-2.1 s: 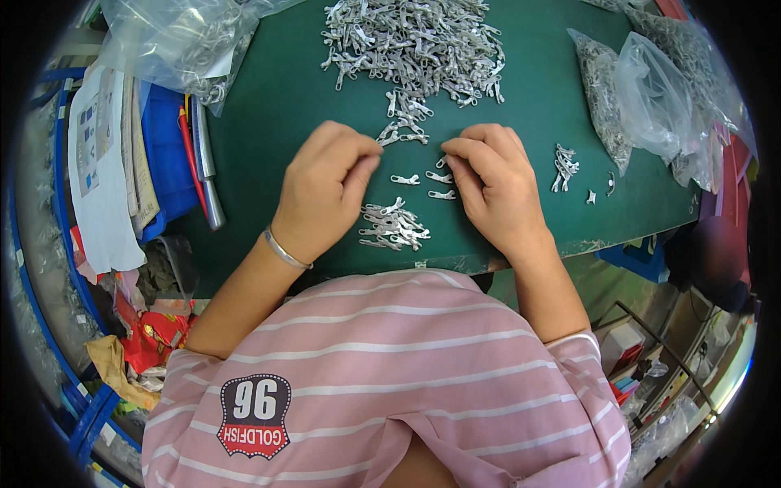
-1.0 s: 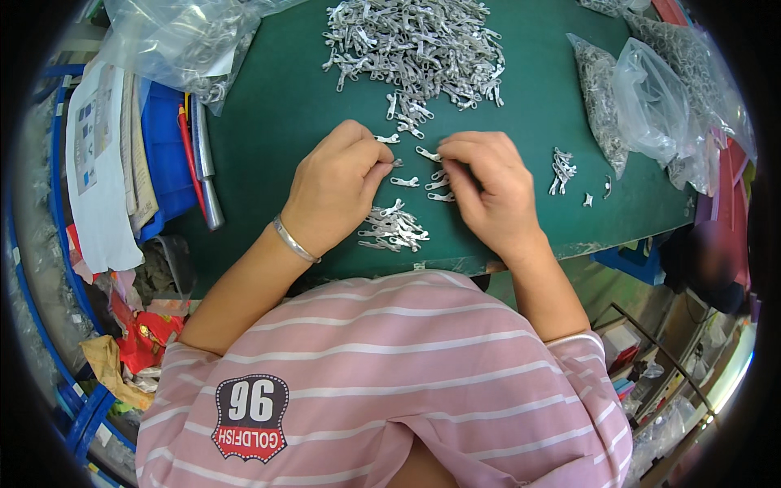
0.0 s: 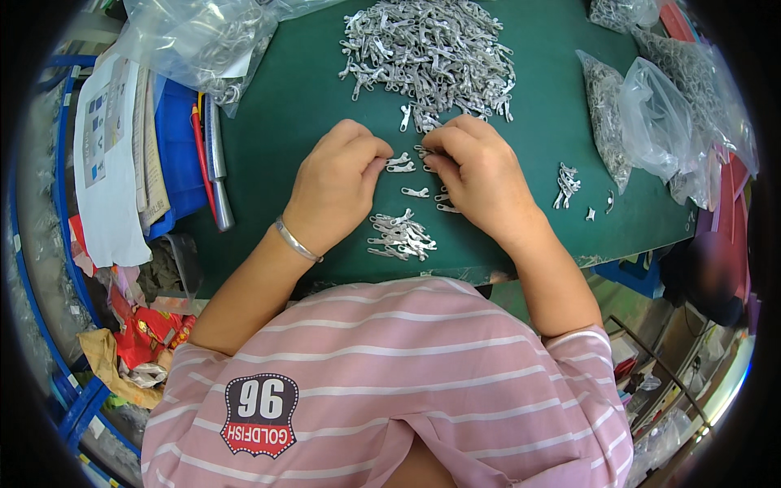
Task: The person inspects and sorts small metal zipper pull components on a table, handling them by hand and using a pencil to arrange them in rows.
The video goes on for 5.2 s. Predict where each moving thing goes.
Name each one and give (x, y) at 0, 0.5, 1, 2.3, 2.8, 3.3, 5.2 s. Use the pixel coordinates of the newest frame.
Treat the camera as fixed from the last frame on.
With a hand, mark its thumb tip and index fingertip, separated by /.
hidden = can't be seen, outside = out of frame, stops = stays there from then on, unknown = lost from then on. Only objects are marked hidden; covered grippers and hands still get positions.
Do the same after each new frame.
left hand: (375, 157)/(385, 150) (396, 155)/(406, 143) (394, 134)/(405, 123) (414, 141)/(418, 132) (406, 163)/(405, 152) (375, 135)/(382, 127) (396, 151)/(395, 150)
right hand: (433, 157)/(432, 147) (444, 153)/(442, 146) (462, 160)/(459, 153) (465, 168)/(462, 161) (435, 171)/(436, 161) (447, 135)/(439, 122) unknown

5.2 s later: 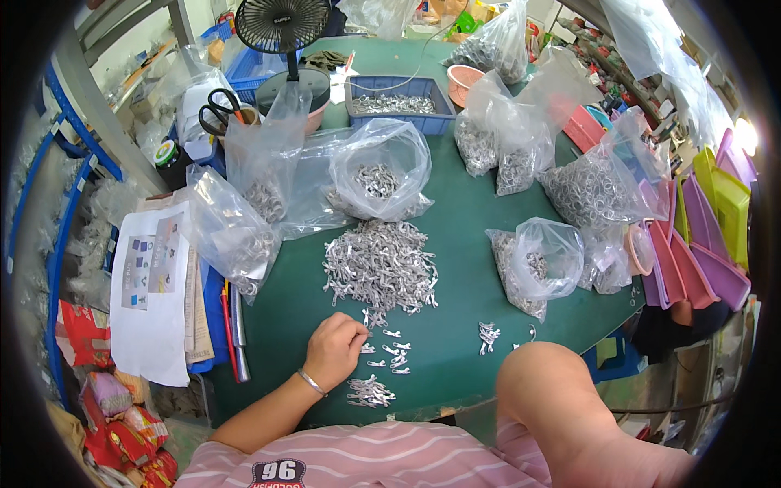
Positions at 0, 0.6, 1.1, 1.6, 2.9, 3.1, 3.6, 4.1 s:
left hand: (362, 336)/(361, 335) (362, 337)/(362, 335) (358, 331)/(355, 332) (355, 375)/(356, 360) (354, 357)/(360, 351) (349, 346)/(353, 340) (347, 359)/(352, 352) (358, 364)/(367, 355)

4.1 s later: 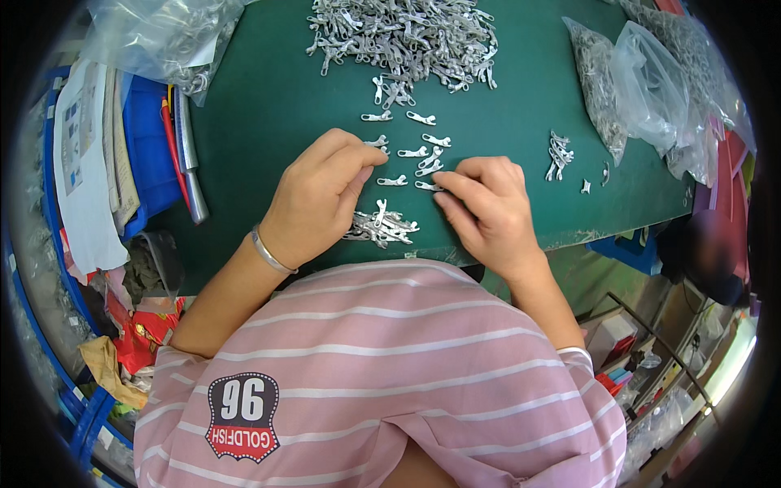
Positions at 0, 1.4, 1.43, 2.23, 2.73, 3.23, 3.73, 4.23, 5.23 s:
silver zipper pull: (428, 185) (417, 210) (417, 210) (417, 210) (417, 210) (417, 210) (417, 210) hidden hidden
silver zipper pull: (428, 170) (428, 171) (432, 172) (424, 196) stops
silver zipper pull: (377, 116) (377, 116) (377, 116) (377, 116) (377, 116) (377, 116) (377, 116) (484, 136) hidden
silver zipper pull: (436, 140) (436, 140) (436, 140) (430, 146) (415, 175) (415, 177) hidden hidden hidden
silver zipper pull: (412, 151) (420, 158) (420, 159) (393, 183) (385, 178) (385, 178) hidden hidden hidden
left hand: (365, 171)/(379, 157) (405, 166)/(411, 160) (402, 168)/(409, 161) (374, 184)/(380, 180) (347, 166)/(357, 157) (357, 160)/(364, 152) (363, 170)/(364, 163) (358, 151)/(357, 145) (365, 133)/(374, 108)
right hand: (446, 196)/(445, 185) (445, 181)/(446, 173) (451, 177)/(450, 169) (447, 154)/(447, 145) (434, 182)/(431, 175) (436, 144)/(440, 126) (406, 151)/(404, 144) (495, 151)/(497, 137) (441, 148)/(435, 132)

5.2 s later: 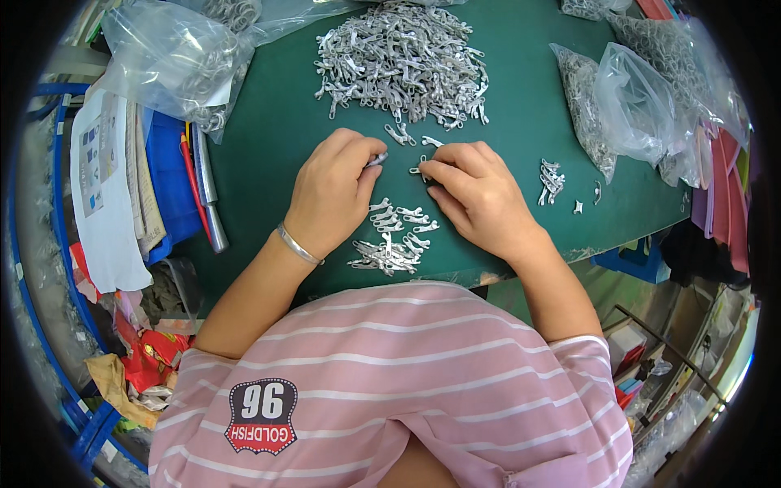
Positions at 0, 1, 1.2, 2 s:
silver zipper pull: (377, 159) (389, 191) (389, 190) hidden
left hand: (371, 171)/(378, 148) (375, 191)/(377, 186) stops
right hand: (439, 183)/(433, 169) (424, 146)/(416, 139) (425, 150)/(421, 148) (443, 180)/(443, 172)

